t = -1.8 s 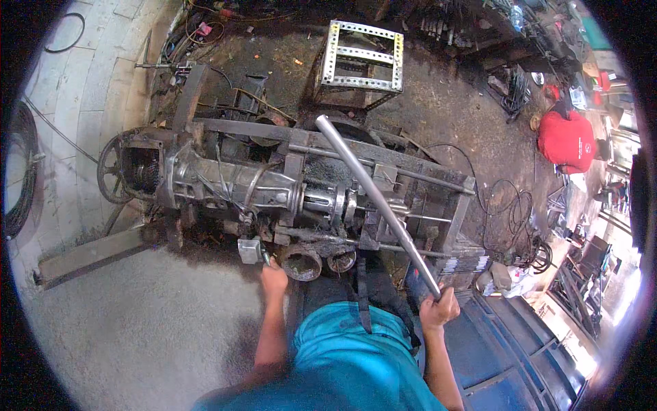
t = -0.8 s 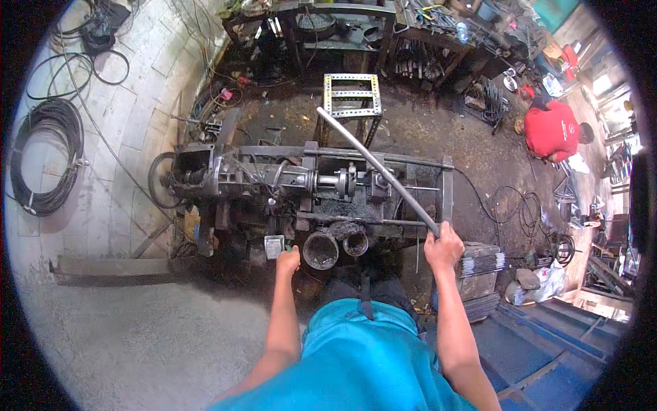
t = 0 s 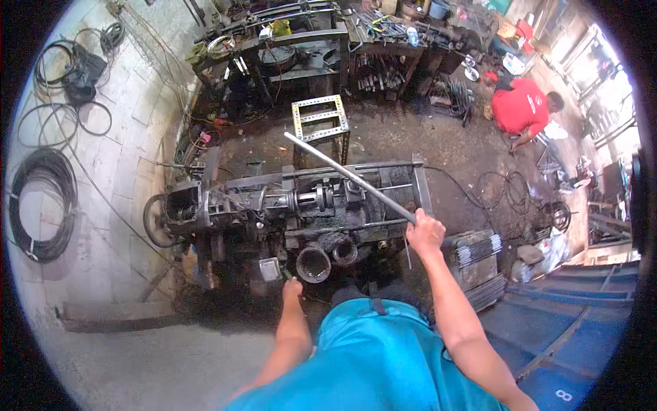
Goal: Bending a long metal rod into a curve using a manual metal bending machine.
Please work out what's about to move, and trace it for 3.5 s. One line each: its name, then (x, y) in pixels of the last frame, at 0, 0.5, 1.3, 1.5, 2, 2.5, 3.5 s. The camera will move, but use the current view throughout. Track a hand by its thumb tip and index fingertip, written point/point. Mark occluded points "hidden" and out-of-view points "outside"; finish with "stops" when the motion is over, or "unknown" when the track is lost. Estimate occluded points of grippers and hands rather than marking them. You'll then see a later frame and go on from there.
thin metal rod: (408, 254) (408, 254) (409, 249) (393, 265) (239, 237) (194, 225) (196, 229)
spoked pulley wheel: (159, 220) (159, 220) (159, 220) (159, 220) (162, 220) (165, 210) (176, 218)
left hand: (297, 278)/(295, 280) (298, 279)/(288, 283) (294, 249)/(297, 248) (269, 239)/(275, 238) (165, 222)/(167, 217) (155, 220)/(154, 217) (171, 239)/(167, 242)
right hand: (412, 224)/(420, 220) (414, 246)/(419, 246) (410, 267)/(411, 276) (396, 296)/(396, 307) (240, 258)/(240, 260) (203, 243)/(202, 246) (207, 252)/(207, 253)

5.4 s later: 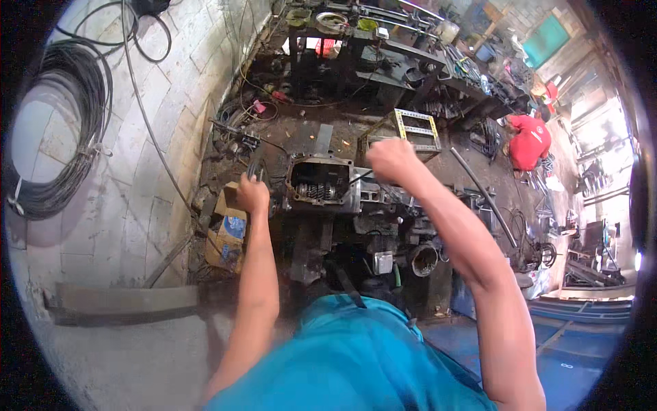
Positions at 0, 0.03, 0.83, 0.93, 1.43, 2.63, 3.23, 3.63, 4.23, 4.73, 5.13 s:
thin metal rod: (359, 178) (356, 177) (353, 212) (356, 213) (354, 211) (344, 204) (345, 204) (359, 208) (371, 214) (406, 228) (439, 241)
spoked pulley wheel: (256, 173) (254, 174) (248, 188) (255, 187) (253, 174) (253, 180) (250, 171) (255, 184) (255, 192) (261, 185) (266, 195)
left hand: (253, 177)/(245, 175) (251, 178)/(243, 176) (244, 205)/(235, 201) (246, 206)/(236, 203) (250, 179)/(242, 176) (252, 188)/(239, 184) (247, 169)/(238, 177) (248, 203)/(236, 202) (250, 167)/(238, 170) (255, 197)/(236, 194) (343, 259)/(329, 253)
right hand: (391, 170)/(392, 167) (386, 169)/(387, 166) (382, 235)/(383, 236) (380, 239)/(381, 241) (380, 233)/(381, 235) (369, 230)/(368, 231) (367, 228)/(367, 229) (375, 235)/(374, 235) (384, 238)/(384, 239) (421, 259)/(419, 259) (451, 269)/(446, 272)

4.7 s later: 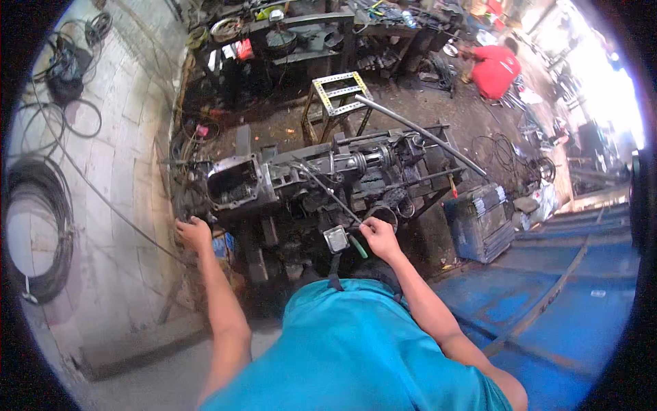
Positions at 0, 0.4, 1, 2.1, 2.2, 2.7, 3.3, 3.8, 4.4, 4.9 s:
thin metal rod: (335, 197) (388, 197) (410, 200) (399, 193) (407, 191) (427, 197) (460, 218) (450, 214) (454, 197) (442, 194)
left hand: (193, 217)/(178, 221) (291, 247)/(277, 246) (324, 241)/(314, 238) (326, 240)/(317, 239) (324, 241)/(316, 239) (327, 246)/(319, 244) (348, 237)/(350, 241) (355, 235)/(347, 233) stops
right hand: (363, 226)/(364, 225) (412, 225)/(408, 229) (414, 203)/(407, 211) (391, 182)/(388, 181) (394, 179)/(392, 178) (422, 196)/(421, 197) (460, 217)/(453, 221) (449, 215)/(443, 220) (456, 221)/(452, 225) (446, 213)/(446, 214)

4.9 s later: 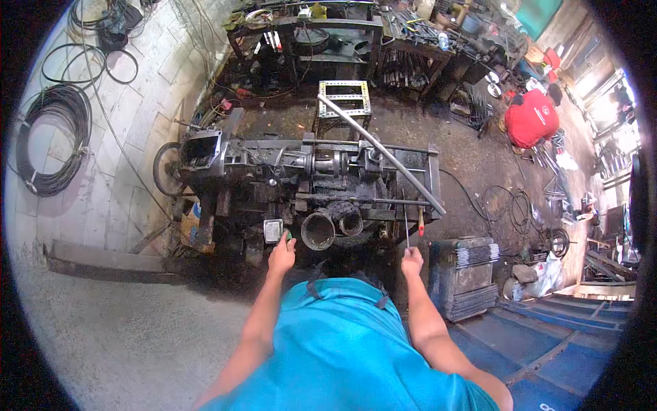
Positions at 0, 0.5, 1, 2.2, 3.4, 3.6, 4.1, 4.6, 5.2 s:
right hand: (407, 249)/(408, 250) (411, 223)/(415, 225) (447, 196)/(443, 195) (441, 192)/(438, 197) (444, 192)/(441, 197) stops

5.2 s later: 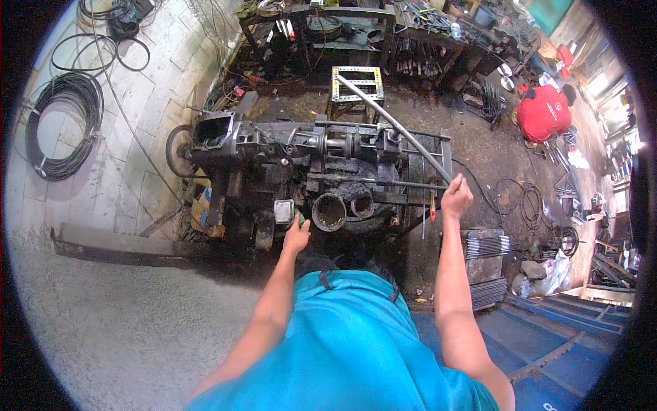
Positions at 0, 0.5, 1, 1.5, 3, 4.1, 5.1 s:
right hand: (459, 176)/(456, 181) (461, 176)/(457, 181) (462, 176)/(455, 186) (462, 176)/(457, 186) (463, 178)/(455, 186) (471, 182)/(462, 185) (467, 182)/(459, 184)

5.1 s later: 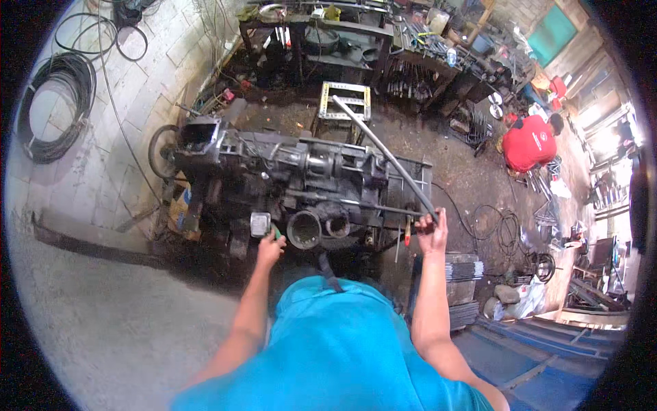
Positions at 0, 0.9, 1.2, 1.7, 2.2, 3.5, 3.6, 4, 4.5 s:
right hand: (444, 209)/(436, 210) (435, 207)/(424, 203) (438, 208)/(426, 203) (440, 209)/(430, 204) stops

